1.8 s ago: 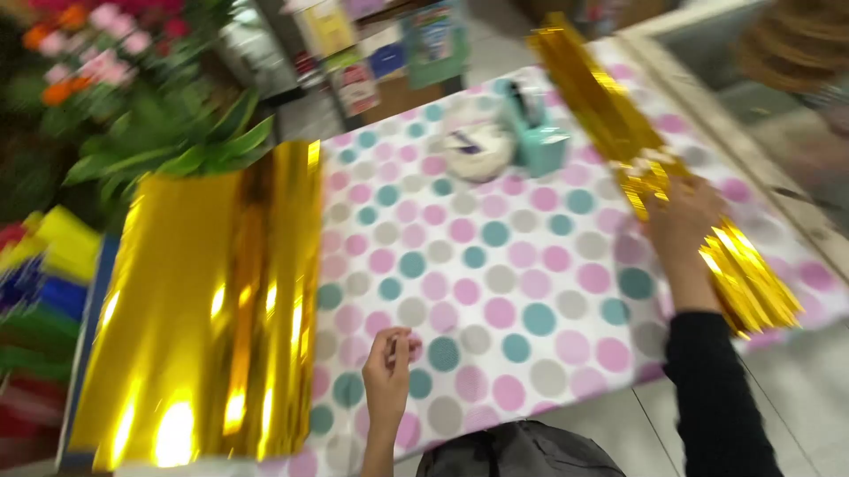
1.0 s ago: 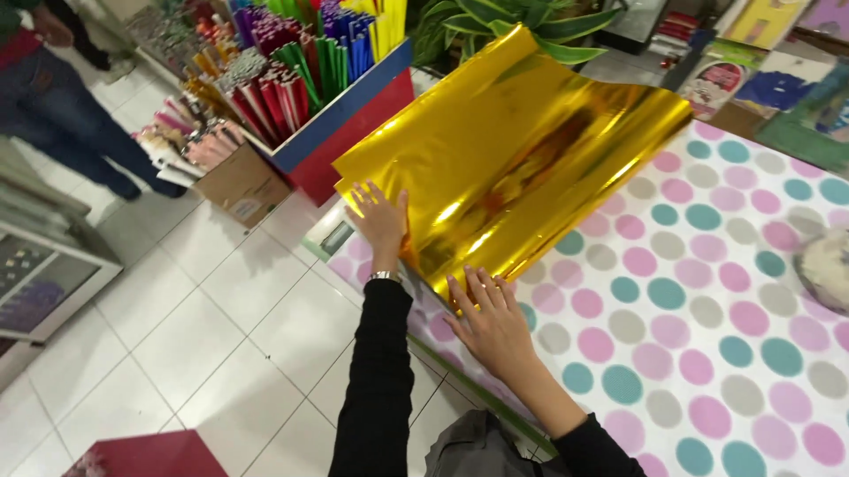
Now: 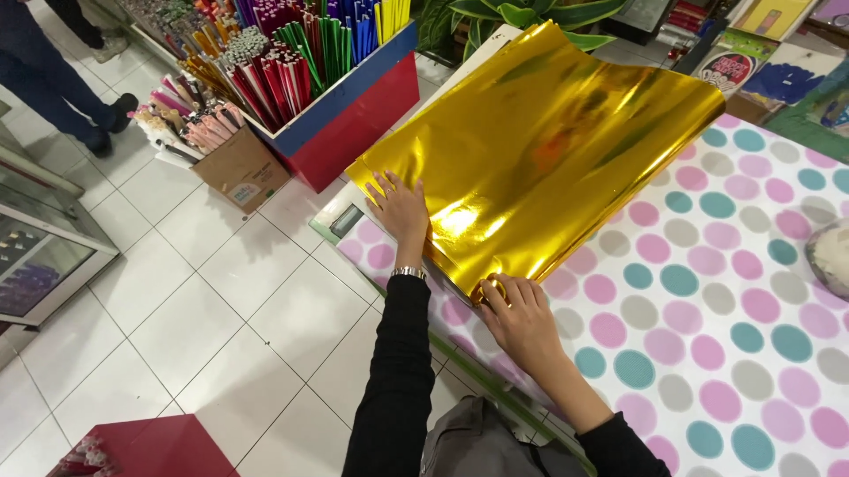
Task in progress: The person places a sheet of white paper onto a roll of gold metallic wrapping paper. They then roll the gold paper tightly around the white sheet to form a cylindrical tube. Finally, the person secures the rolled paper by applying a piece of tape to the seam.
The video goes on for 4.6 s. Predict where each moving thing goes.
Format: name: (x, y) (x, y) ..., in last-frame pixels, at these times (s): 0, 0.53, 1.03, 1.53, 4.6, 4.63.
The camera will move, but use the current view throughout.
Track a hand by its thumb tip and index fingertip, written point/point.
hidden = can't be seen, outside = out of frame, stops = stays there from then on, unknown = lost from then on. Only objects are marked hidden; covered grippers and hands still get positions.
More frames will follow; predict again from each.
gold foil paper sheet with white backing: (537, 159) (546, 156) (690, 222) (755, 295) (787, 300) (774, 290)
left hand: (418, 181)/(389, 175) (503, 210)/(501, 172) (663, 346)/(674, 351) (600, 258)/(612, 253) (546, 169)/(547, 127) (538, 160)/(545, 120)
right hand: (482, 304)/(484, 284) (533, 261)/(525, 245) (800, 233)/(802, 229) outside unknown

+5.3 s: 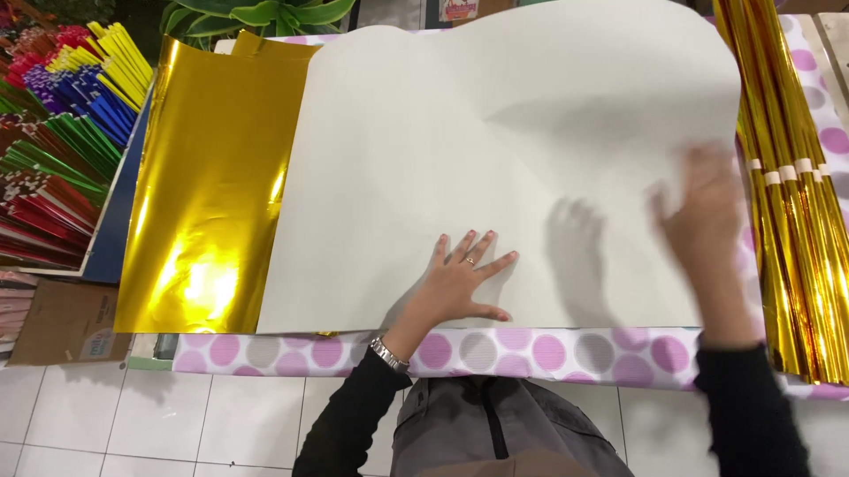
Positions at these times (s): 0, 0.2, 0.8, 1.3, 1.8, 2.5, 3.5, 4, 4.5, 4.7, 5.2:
gold foil paper sheet with white backing: (507, 179) (509, 169) (507, 170) (510, 172) (517, 167) (455, 174) (449, 163) (480, 163) (489, 179) (488, 178) (490, 193)
left hand: (509, 320)/(514, 252) (502, 315)/(509, 249) (483, 296)/(499, 279) (399, 302)/(414, 282) (361, 290)/(365, 292) (254, 307)/(276, 294) (220, 254)/(229, 253) (213, 254)/(218, 260) (214, 256)/(220, 275) (213, 255)/(215, 288) (223, 257)/(223, 281)
right hand: (651, 199)/(679, 156) (522, 332)/(507, 292) (517, 311)/(516, 301) (544, 309)/(520, 292) (558, 304)/(533, 295) (555, 296)/(525, 297) (542, 308)/(535, 303) (606, 306)/(598, 302) (696, 295)/(690, 284) (687, 279)/(682, 268) (511, 331)/(516, 310)

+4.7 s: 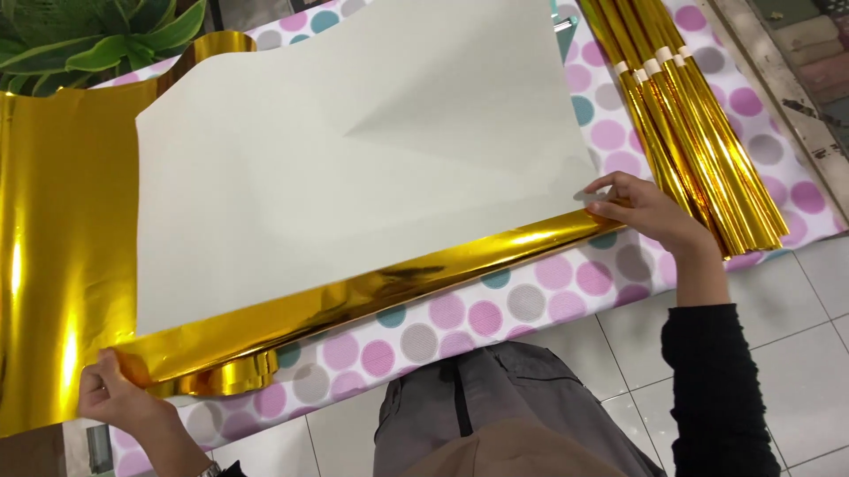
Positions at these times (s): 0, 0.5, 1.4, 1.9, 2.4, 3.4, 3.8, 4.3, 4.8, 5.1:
gold foil paper sheet with white backing: (369, 172) (378, 185) (373, 183) (366, 192) (370, 194) (384, 195) (403, 185) (368, 191) (359, 205) (359, 206)
left hand: (107, 354)/(123, 388) (124, 350)/(131, 376) (388, 280)/(389, 276) (375, 301)/(378, 287) (377, 308)/(375, 281) (390, 324)/(392, 304) (347, 321)/(348, 316) (253, 333)/(267, 335) (210, 396)/(215, 388) (267, 342)/(274, 296)
right hand: (590, 207)/(584, 196) (440, 319)/(432, 300) (447, 281)/(438, 265) (531, 257)/(525, 239) (551, 252)/(552, 242) (455, 289)/(449, 277) (478, 284)/(472, 278) (495, 264)/(493, 260) (494, 271)/(492, 261) (490, 275)/(490, 263)

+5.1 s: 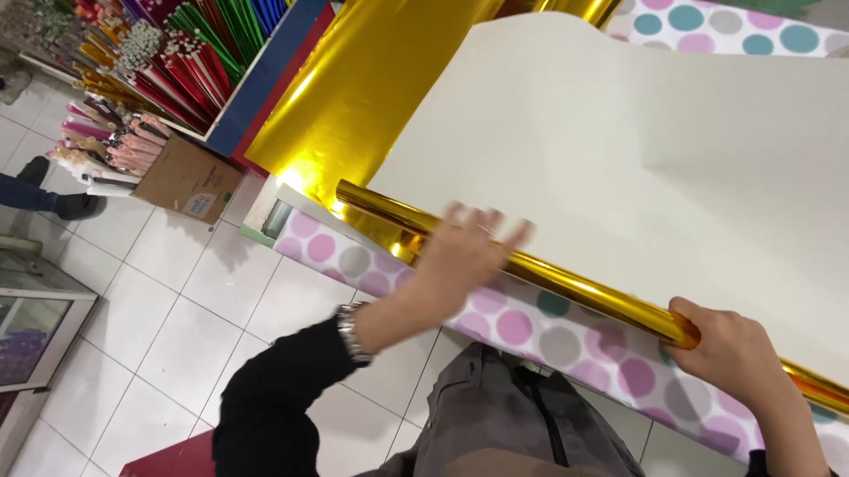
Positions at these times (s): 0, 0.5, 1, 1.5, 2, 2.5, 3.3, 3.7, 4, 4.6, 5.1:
gold foil paper sheet with white backing: (630, 201) (624, 220) (629, 211) (633, 209) (633, 216) (632, 219) (628, 227) (625, 235) (640, 232) (639, 231) (644, 237)
left hand: (468, 248)/(515, 220) (487, 281)/(495, 276) (515, 252)/(535, 262) (557, 280)/(575, 274) (535, 299)/(556, 277) (558, 295)/(575, 279) (560, 299)/(587, 276) (565, 293)/(593, 273) (585, 278)/(597, 269) (586, 280)/(618, 263) (586, 287)/(622, 263)
right hand: (677, 349)/(687, 339) (674, 353)/(688, 346) (679, 349)/(687, 335) (644, 343)/(650, 315) (640, 345)/(657, 327) (635, 337)/(655, 323) (633, 335)/(649, 317) (634, 331)/(650, 316) (643, 323)/(657, 305) (653, 320)/(667, 303) (655, 326)/(669, 304)

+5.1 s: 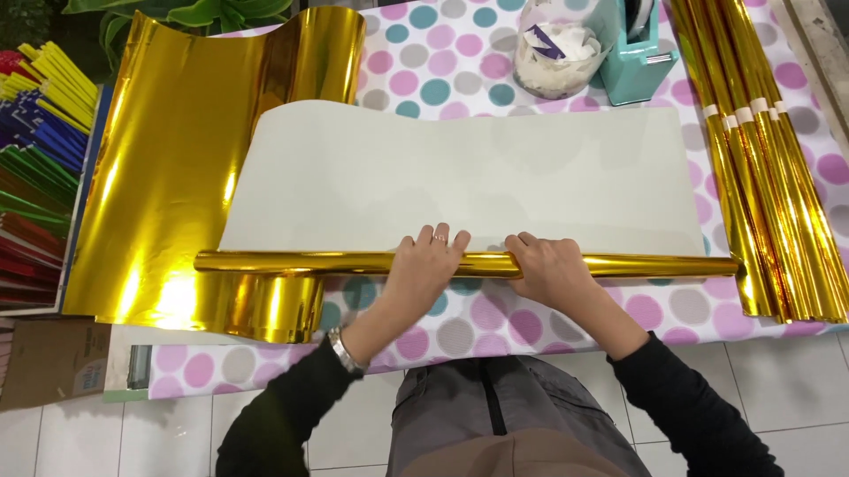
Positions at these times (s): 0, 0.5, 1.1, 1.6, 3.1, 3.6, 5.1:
gold foil paper sheet with white backing: (467, 212) (467, 214) (457, 223) (460, 225) (467, 242) (466, 245) (480, 239)
left hand: (446, 276)/(459, 244) (453, 246)/(463, 242) (447, 265)/(454, 246) (447, 264)/(453, 240) (456, 269)/(463, 232) (455, 243)/(466, 231) (455, 241)/(464, 220)
right hand: (516, 278)/(515, 255) (519, 274)/(517, 253) (513, 264)/(508, 249) (513, 270)/(505, 248) (512, 255)/(509, 242) (512, 269)/(507, 242) (517, 241)/(513, 221)

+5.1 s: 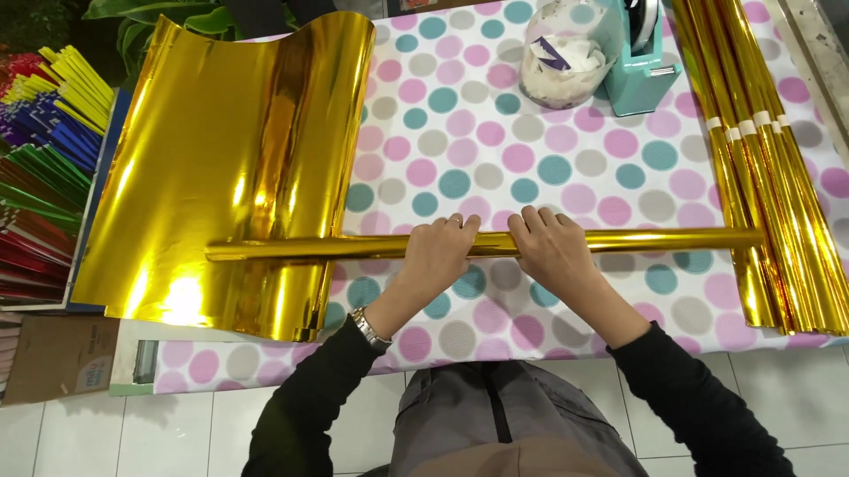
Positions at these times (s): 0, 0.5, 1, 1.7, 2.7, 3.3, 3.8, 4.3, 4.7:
gold foil paper sheet with white backing: (486, 244) (488, 242) (468, 184) (437, 160) (404, 152) (386, 140) (383, 136) stops
left hand: (461, 245)/(471, 225) (459, 251)/(467, 224) (483, 215)/(428, 186) (417, 117)/(435, 147) (400, 118)/(405, 138) (381, 111)/(389, 130) (371, 108)/(380, 121) (372, 109)/(385, 129) (365, 104)/(380, 129)
right hand: (523, 247)/(519, 227) (524, 236)/(524, 223) (530, 241)/(546, 235) (480, 266)/(499, 233) (538, 298)/(537, 303) (492, 306)/(497, 271) (498, 299)/(500, 263) (497, 296)/(500, 257) (497, 302)/(484, 271)

